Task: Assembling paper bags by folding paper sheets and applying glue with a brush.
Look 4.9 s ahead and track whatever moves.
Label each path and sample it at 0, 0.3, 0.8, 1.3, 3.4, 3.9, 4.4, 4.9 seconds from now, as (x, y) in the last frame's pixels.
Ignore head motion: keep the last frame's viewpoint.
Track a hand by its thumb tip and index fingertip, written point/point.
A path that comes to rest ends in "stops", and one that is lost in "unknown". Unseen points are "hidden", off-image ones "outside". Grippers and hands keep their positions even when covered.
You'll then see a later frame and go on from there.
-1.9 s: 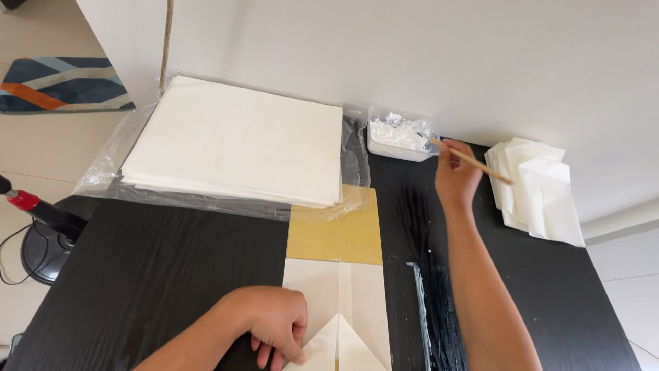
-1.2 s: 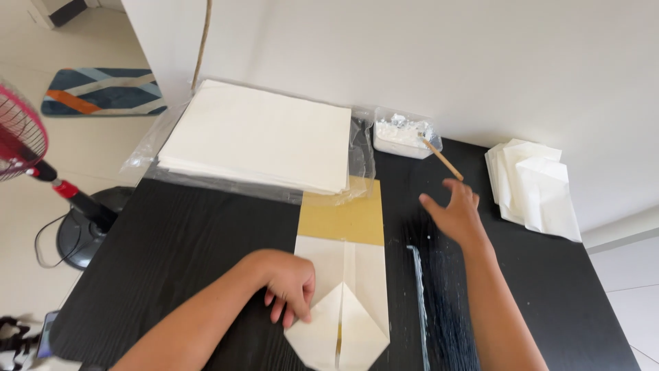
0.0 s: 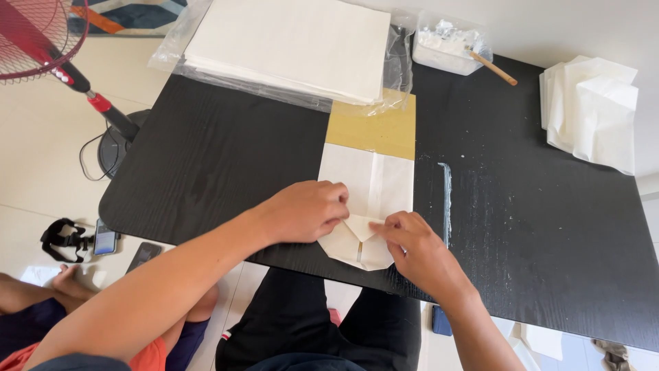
wooden-handled glue brush: (492, 67) (492, 67) (492, 67) (492, 67) (544, 53) (538, 108) (508, 233) (487, 245)
white paper bag: (366, 204) (364, 205) (362, 213) (361, 221) stops
left hand: (334, 222)/(338, 220) (328, 237)/(362, 234) (332, 268)/(360, 245) (348, 297)/(360, 254) unknown
right hand: (389, 239)/(371, 233) (388, 243)/(368, 233) (396, 264)/(362, 246) (390, 276)/(363, 256) (536, 46)/(529, 47) (573, 103)/(552, 103) (503, 227)/(494, 224) (487, 240)/(475, 218)

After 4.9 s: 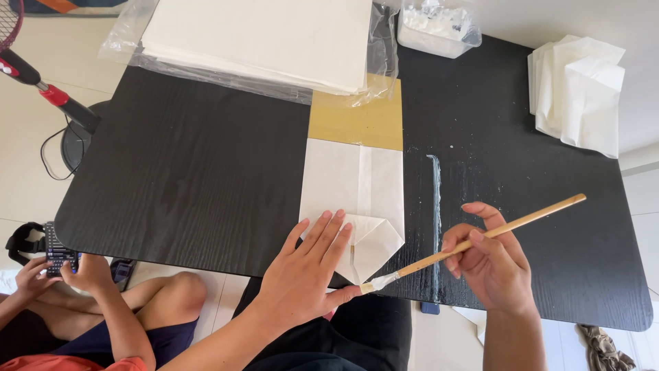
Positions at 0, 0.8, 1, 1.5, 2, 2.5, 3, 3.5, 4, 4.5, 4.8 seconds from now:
wooden-handled glue brush: (476, 240) (438, 229) (445, 225) (446, 223) (448, 224) (454, 226) (452, 224) (456, 212) (466, 209) (463, 211) (472, 214)
left hand: (361, 291)/(350, 224) (344, 289)/(342, 230) (341, 289)/(341, 230) (344, 291)/(340, 230) (345, 289)/(340, 230) (342, 289)/(340, 231) (343, 290)/(340, 231) (342, 295)/(340, 230) stops
right hand: (475, 235)/(464, 212) (438, 221)/(425, 206) (441, 220)/(429, 204) (440, 215)/(427, 201) (440, 218)/(427, 204) (443, 222)/(432, 207) (437, 221)/(426, 206) (446, 216)/(433, 199) (447, 218)/(437, 205) (438, 222)/(425, 224) (450, 225)/(444, 207)

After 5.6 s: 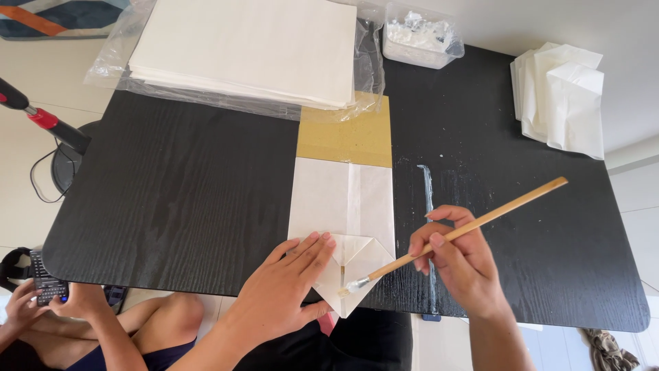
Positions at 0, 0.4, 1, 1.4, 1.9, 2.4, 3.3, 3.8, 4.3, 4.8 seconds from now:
wooden-handled glue brush: (453, 236) (425, 232) (456, 242) (423, 243) (442, 243) (460, 250) (439, 258) (460, 270) (455, 271) (451, 274)
left hand: (331, 309)/(333, 241) (324, 305)/(320, 268) (323, 310)/(323, 260) (324, 308)/(327, 239) stops
right hand: (437, 237)/(429, 220) (409, 235)/(402, 221) (428, 248)/(427, 243) (399, 249)/(398, 246) (412, 250)/(412, 245) (427, 254)/(426, 247) (409, 260)/(402, 253) (425, 271)/(423, 263) stops

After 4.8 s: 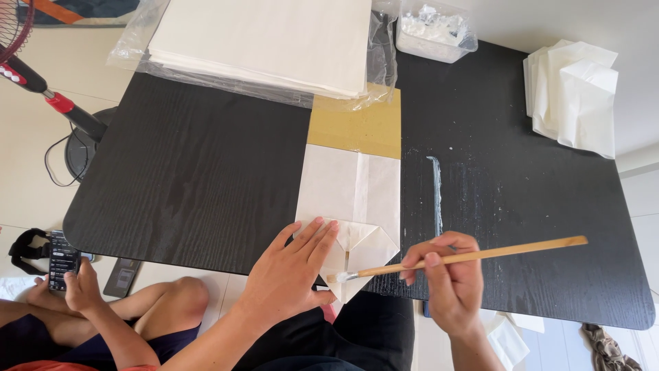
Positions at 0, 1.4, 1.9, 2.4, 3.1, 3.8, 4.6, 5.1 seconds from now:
wooden-handled glue brush: (458, 259) (462, 277) (444, 256) (489, 262) (517, 49) (473, 52) stops
left hand: (332, 292)/(336, 227) (337, 299)/(335, 226) (336, 300)/(335, 225) (336, 298)/(336, 225) (343, 272)/(338, 232) (336, 269)/(339, 228) (335, 281)/(350, 222) (330, 287)/(336, 212)
right hand: (432, 256)/(433, 249) (449, 273)/(446, 266) (425, 253)/(426, 245) (465, 259)/(469, 252) (498, 43)/(500, 39) (456, 83)/(493, 51) (355, 280)/(382, 226) (345, 297)/(359, 291)

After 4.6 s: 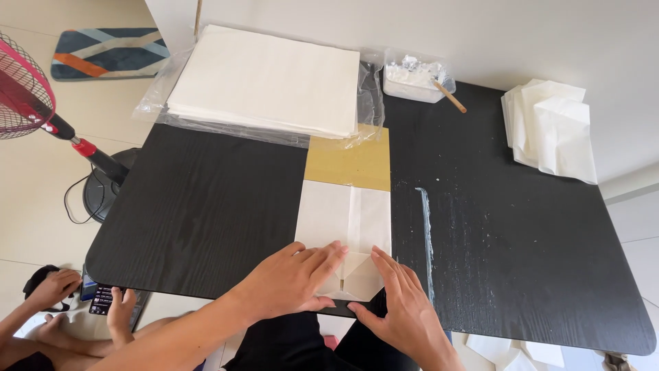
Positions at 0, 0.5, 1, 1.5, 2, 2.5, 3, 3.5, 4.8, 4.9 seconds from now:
white paper bag: (344, 239) (345, 242) (344, 240) (345, 238) (347, 238) (341, 239) (335, 285) (338, 288) (340, 336) (341, 338)
yellow cardboard template: (348, 163) (348, 163) (348, 163) (348, 163) (348, 163) (348, 163) (347, 192) (354, 195) (351, 259) (352, 263)
left hand: (332, 307)/(343, 249) (327, 313)/(330, 240) (330, 312)/(332, 240) (331, 300)/(334, 237) (346, 277)/(344, 227) (334, 276)/(336, 279) (322, 341)/(334, 326) (322, 350)/(334, 334) (357, 302)/(324, 242) (355, 303)/(324, 241)
right hand: (351, 305)/(373, 253) (340, 321)/(352, 314) (343, 320)/(349, 311) (350, 298)/(371, 272) (355, 286)/(378, 248) (352, 292)/(363, 265) (369, 226)/(383, 200) (354, 170)/(379, 159) (348, 210)/(365, 192) (348, 203)/(368, 193)

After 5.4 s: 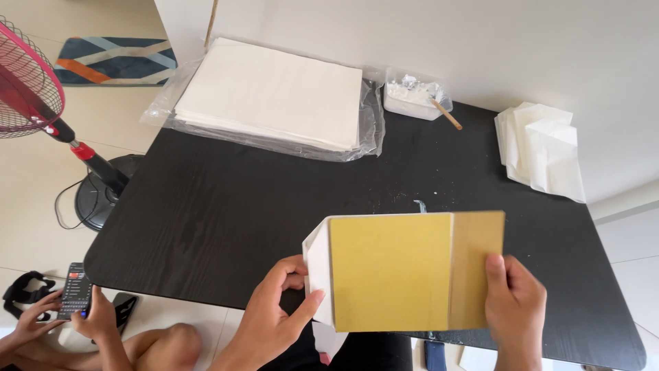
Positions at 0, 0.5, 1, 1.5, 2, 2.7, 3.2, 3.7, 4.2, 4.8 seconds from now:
white paper bag: (318, 270) (332, 276) (188, 237) (270, 276) (483, 212) (547, 168) (571, 175) (584, 188) (572, 187) (577, 182)
yellow cardboard template: (407, 272) (421, 290) (423, 250) (339, 230) (333, 239) (321, 223) (343, 244) stops
left hand: (319, 293)/(314, 270) (325, 283)/(318, 297) (114, 264)/(107, 256) (213, 276)/(214, 277) (351, 252)/(321, 198) (311, 239)/(314, 220) (335, 287)/(307, 212) (330, 299)/(310, 227) (331, 297)/(312, 228) (339, 297)/(314, 224)
right hand: (495, 256)/(500, 294) (506, 289)/(497, 326) (508, 214)/(526, 246) (387, 187)/(358, 188) (535, 229)/(536, 225) (561, 176)/(589, 186) (597, 183)/(625, 199) (534, 206)/(575, 198) (551, 212)/(540, 225) (456, 237)/(465, 227)

